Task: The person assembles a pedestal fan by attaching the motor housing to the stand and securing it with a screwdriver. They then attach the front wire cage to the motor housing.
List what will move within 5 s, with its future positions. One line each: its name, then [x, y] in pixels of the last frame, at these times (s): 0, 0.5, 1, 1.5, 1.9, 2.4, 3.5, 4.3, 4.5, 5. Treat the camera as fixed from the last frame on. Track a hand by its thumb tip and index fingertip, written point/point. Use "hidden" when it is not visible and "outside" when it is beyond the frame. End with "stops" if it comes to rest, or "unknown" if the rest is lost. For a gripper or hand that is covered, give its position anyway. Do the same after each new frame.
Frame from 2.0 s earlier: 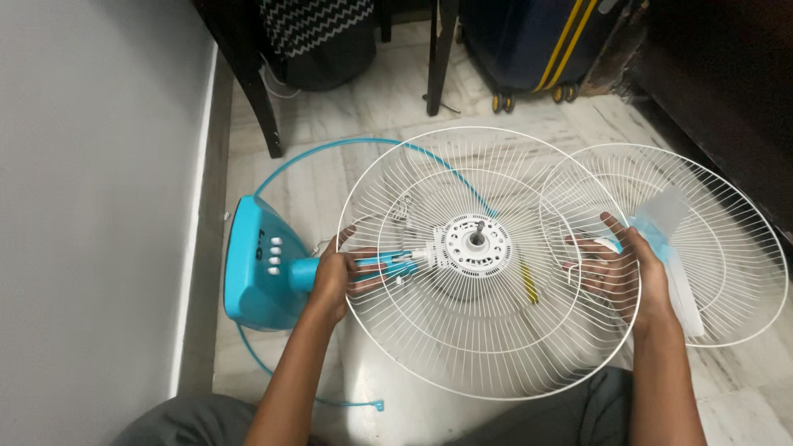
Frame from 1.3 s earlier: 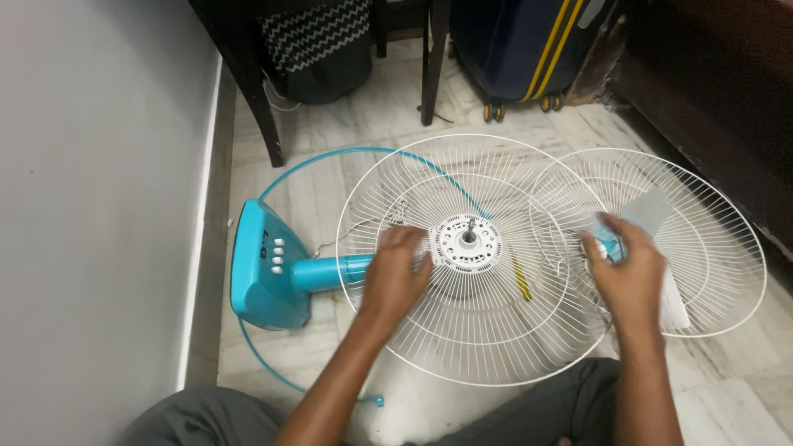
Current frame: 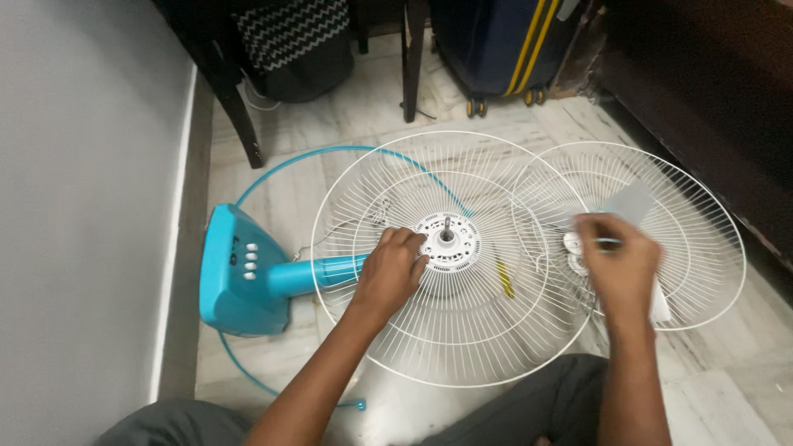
white plastic locking ring nut: [577, 264] [580, 266] [589, 268] [538, 210] [452, 236] stops
left hand: [425, 259]/[422, 239] [430, 266]/[424, 240] [427, 269]/[422, 243] [430, 270]/[426, 245] stops
right hand: [583, 229]/[582, 223] [567, 269]/[584, 271] [580, 272]/[601, 271] [529, 235]/[552, 195] [446, 253]/[457, 214] [442, 266]/[454, 228] [447, 265]/[455, 228] [456, 275]/[474, 252] [453, 274]/[463, 229] [451, 263]/[459, 233]

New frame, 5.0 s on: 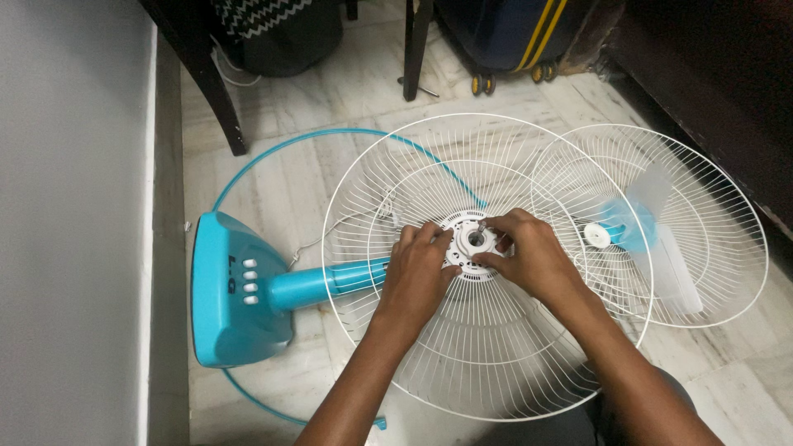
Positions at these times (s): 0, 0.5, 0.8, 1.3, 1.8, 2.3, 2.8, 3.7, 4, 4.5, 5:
right hand: [477, 264]/[483, 229] [484, 269]/[497, 233] [481, 276]/[493, 238] [479, 274]/[493, 239] [481, 276]/[491, 238] [482, 275]/[494, 241] [482, 276]/[501, 254] [481, 275]/[500, 247] [482, 275]/[488, 232] [482, 276]/[490, 238] [482, 275]/[493, 240]

